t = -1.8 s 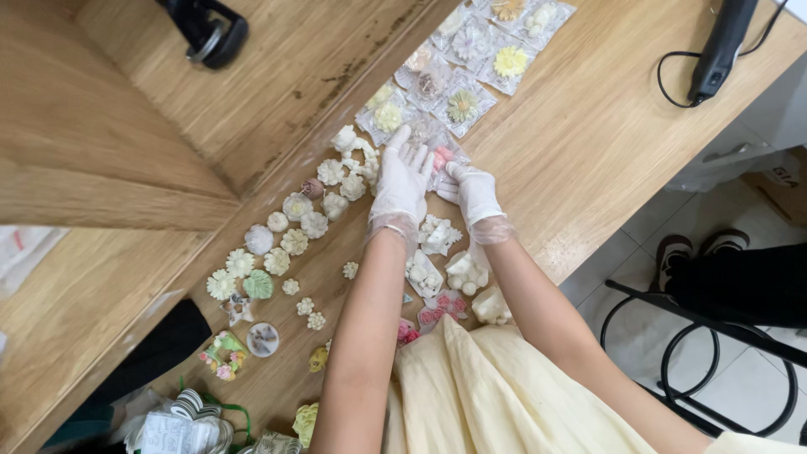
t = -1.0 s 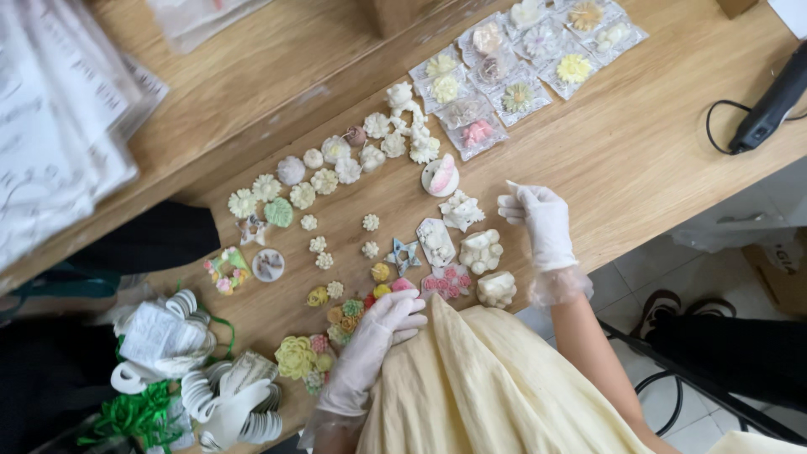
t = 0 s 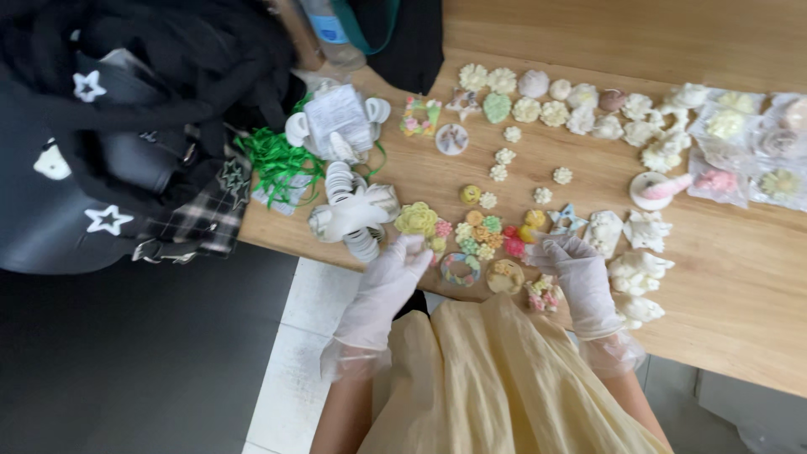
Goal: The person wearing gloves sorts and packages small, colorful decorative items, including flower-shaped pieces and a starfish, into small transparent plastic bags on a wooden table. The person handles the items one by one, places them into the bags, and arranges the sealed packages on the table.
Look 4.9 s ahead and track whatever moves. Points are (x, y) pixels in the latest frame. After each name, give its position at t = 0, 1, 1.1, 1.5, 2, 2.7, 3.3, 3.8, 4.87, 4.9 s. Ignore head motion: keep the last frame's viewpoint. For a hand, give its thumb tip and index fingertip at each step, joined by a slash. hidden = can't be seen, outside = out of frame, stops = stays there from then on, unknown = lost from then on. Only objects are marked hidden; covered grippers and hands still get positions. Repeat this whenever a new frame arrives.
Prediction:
small printed plastic bag: (338, 122) (334, 107) (330, 97) (327, 122) (309, 150) (245, 152) (301, 116) (422, 190) (551, 236) (554, 234)
small printed plastic bag: hidden hidden hidden hidden (351, 150) (344, 112) stops
left hand: (429, 254)/(420, 240) (352, 130)/(351, 133) (346, 119)/(344, 125) (307, 98)/(310, 104) (283, 130)/(285, 147) (216, 141)/(223, 144) (325, 134)/(325, 130) (408, 170)/(427, 162) (534, 203)/(520, 144) (539, 211)/(534, 149)
right hand: (550, 244)/(543, 245) (426, 226)/(425, 227) (426, 231)/(426, 231) (362, 183)/(380, 162) (331, 149)/(332, 142) (328, 92)/(322, 105) (254, 156)/(288, 107) (452, 207)/(452, 200) (575, 221)/(578, 229) (569, 224)/(576, 232)

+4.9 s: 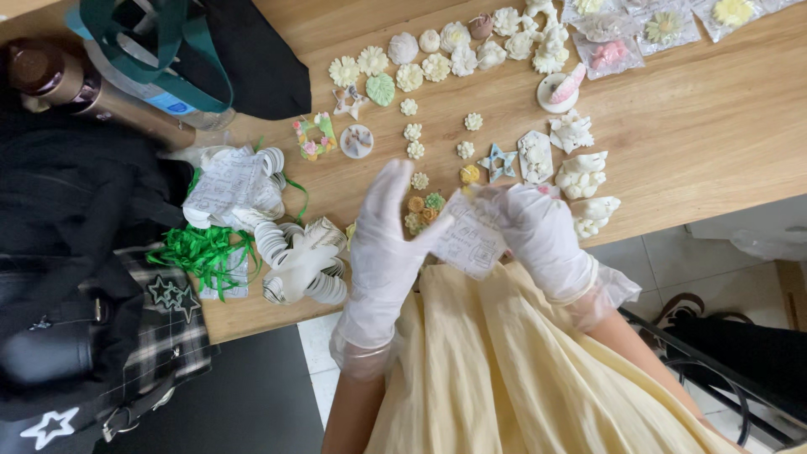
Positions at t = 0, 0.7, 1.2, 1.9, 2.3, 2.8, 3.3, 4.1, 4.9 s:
blue star ornament: (498, 161) (498, 161) (498, 161) (498, 161) (498, 161) (498, 161) (487, 161) (480, 134) (490, 131)
small printed plastic bag: (469, 235) (480, 185) (478, 191) (475, 223) (468, 242) (432, 234) (421, 238) (430, 245) (431, 249)
left hand: (444, 222)/(404, 170) (474, 201)/(484, 195) (492, 241)/(503, 214) (500, 256)/(461, 207) (472, 247)/(465, 240) (427, 238)/(427, 220) (413, 243)/(417, 227) (422, 246)/(428, 238) (420, 255)/(428, 245)
right hand: (479, 214)/(489, 215) (489, 198)/(483, 203) (493, 220)/(484, 189) (484, 233)/(473, 207) (469, 229)/(459, 220) (500, 182)/(508, 141) (494, 182)/(497, 148) (478, 148)/(487, 112) (481, 154)/(515, 117)

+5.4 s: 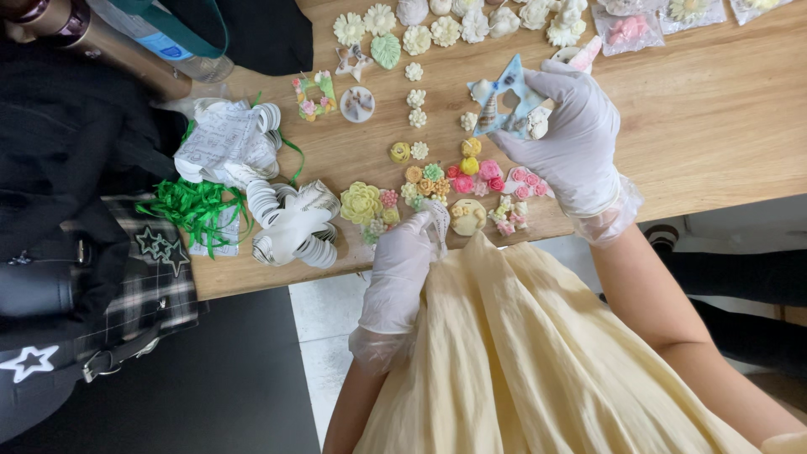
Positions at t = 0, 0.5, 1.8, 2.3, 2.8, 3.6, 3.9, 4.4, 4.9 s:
blue star ornament: (509, 100) (521, 93) (528, 106) (543, 101) (567, 61) (537, 84) (515, 99) (483, 136) (474, 148)
small printed plastic bag: (434, 223) (439, 221) (436, 219) (437, 220) (438, 220) (438, 220) (437, 220) (439, 173) (446, 164)
left hand: (424, 223)/(432, 215) (430, 222)/(436, 220) (425, 224)/(432, 214) (426, 222)/(431, 214) (426, 222)/(433, 215) (427, 224)/(435, 212) (424, 224)/(429, 216) (416, 173)/(422, 153) (430, 163)/(438, 145)
right hand: (495, 129)/(534, 83) (502, 124)/(544, 62) (505, 141)/(560, 73) (519, 133)/(578, 51) (596, 73)/(545, 59) (574, 88)/(502, 80) (524, 141)/(514, 75) (480, 176)/(485, 98) (480, 177)/(481, 104)

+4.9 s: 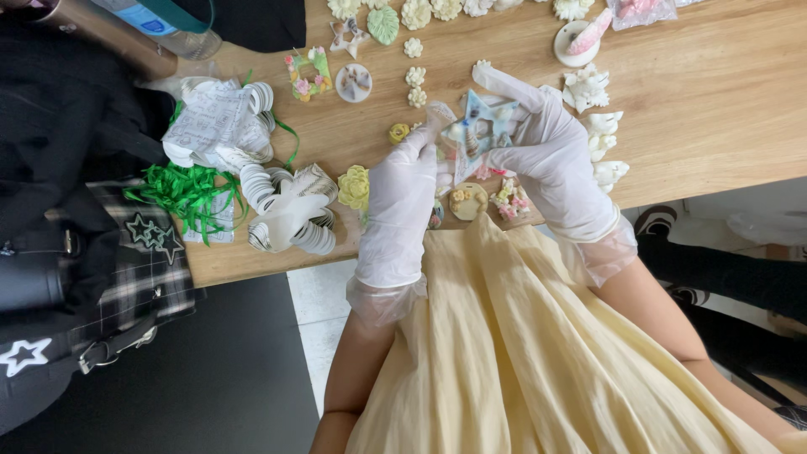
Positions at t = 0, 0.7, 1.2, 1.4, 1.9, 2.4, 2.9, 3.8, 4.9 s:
blue star ornament: (480, 127) (574, 88) (582, 87) (580, 95) (557, 106) (547, 110) (522, 83) (528, 73) (512, 85)
small printed plastic bag: (448, 145) (430, 182) (426, 182) (427, 181) (428, 181) stops
left hand: (431, 144)/(439, 125) (407, 170)/(419, 167) (414, 178)/(419, 160) (417, 180)/(420, 159) (418, 185)/(420, 163) (413, 175)/(421, 160) (416, 177)/(426, 165) (431, 196)/(423, 166) (418, 184)/(423, 170)
right hand: (485, 159)/(486, 80) (573, 89)/(515, 56) (582, 91)/(514, 60) (576, 95)/(511, 70) (562, 99)/(501, 73) (553, 101)/(496, 73) (537, 103)/(494, 53) (533, 104)/(534, 27) (540, 100)/(500, 77)

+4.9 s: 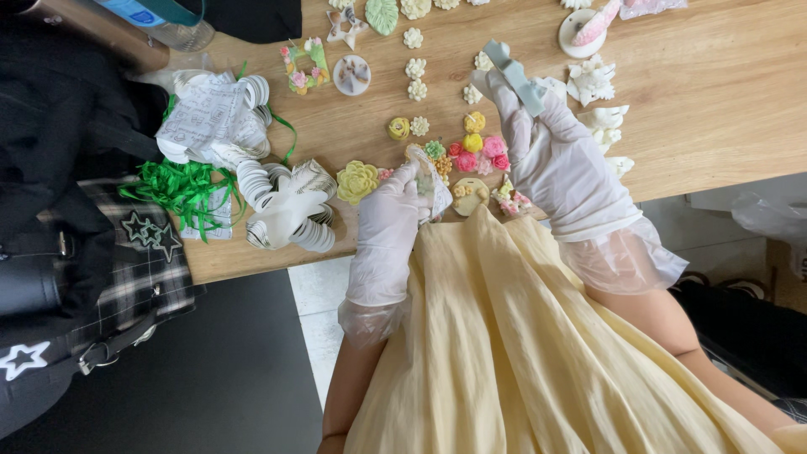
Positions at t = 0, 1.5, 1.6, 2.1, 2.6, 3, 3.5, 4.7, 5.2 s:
blue star ornament: (513, 78) (466, 133) (461, 135) (458, 135) (453, 142) (465, 143) (470, 142) (430, 137) (430, 182)
small printed plastic bag: (429, 183) (434, 138) (435, 137) (439, 137) (452, 140) (466, 152) (470, 146) (435, 128) (434, 171)
left hand: (418, 180)/(422, 165) (431, 137)/(430, 126) (433, 150)/(427, 128) (433, 148)/(424, 121) (436, 155)/(429, 127) (447, 155)/(444, 133) (456, 138)/(455, 120) (405, 107)/(421, 109) (415, 150)/(418, 147)
right hand: (542, 94)/(500, 71) (471, 141)/(472, 122) (467, 143)/(471, 125) (458, 159)/(465, 129) (456, 179)/(453, 152) (476, 151)/(482, 123) (460, 195)/(483, 108) (512, 86)/(524, 41) (441, 172)/(438, 144)

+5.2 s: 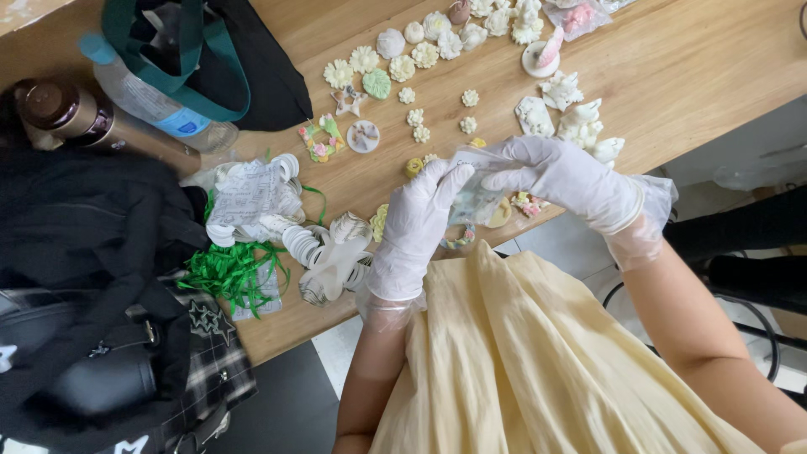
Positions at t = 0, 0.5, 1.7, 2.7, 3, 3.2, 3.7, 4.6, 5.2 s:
blue star ornament: (474, 199) (503, 224) (663, 67) (609, 31) stops
small printed plastic bag: (475, 189) (499, 211) (656, 63) (608, 32) stops
small printed plastic bag: (250, 195) (250, 195) (250, 195) (250, 195) (250, 195) (250, 195) (250, 195) (240, 184) (397, 139)
left hand: (466, 171)/(463, 169) (504, 197)/(457, 134) (600, 110)/(579, 112) (596, 166)/(584, 164) (597, 169)/(586, 169) (595, 171)/(586, 171) (529, 180)/(519, 177) (234, 211)/(223, 210) (333, 159)/(345, 168)
right hand: (491, 185)/(479, 163) (537, 204)/(513, 187) (697, 46)/(680, 44) (630, 9)/(632, 12) outside/(664, 12) (693, 7)/(684, 23) (702, 36)/(689, 43) (505, 161)/(497, 150) (453, 174)/(447, 135)

